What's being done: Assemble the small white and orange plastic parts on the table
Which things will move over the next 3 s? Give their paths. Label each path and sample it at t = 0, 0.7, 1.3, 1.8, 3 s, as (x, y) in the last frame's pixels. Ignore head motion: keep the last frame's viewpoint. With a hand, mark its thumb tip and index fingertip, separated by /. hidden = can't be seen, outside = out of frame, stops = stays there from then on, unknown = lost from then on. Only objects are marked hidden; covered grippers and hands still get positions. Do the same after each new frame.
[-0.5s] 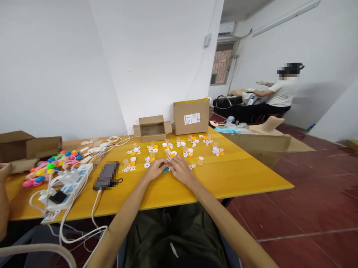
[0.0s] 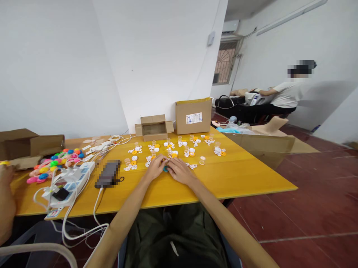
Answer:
small teal tool: (166, 169) (165, 168) (167, 169) (170, 169) (182, 169)
left hand: (167, 160)/(168, 162) (169, 170)/(173, 169) (167, 162)/(169, 163) stops
right hand: (167, 168)/(164, 167) (176, 164)/(172, 166) (168, 169)/(166, 166) (165, 173)/(166, 169) (175, 168)/(177, 165)

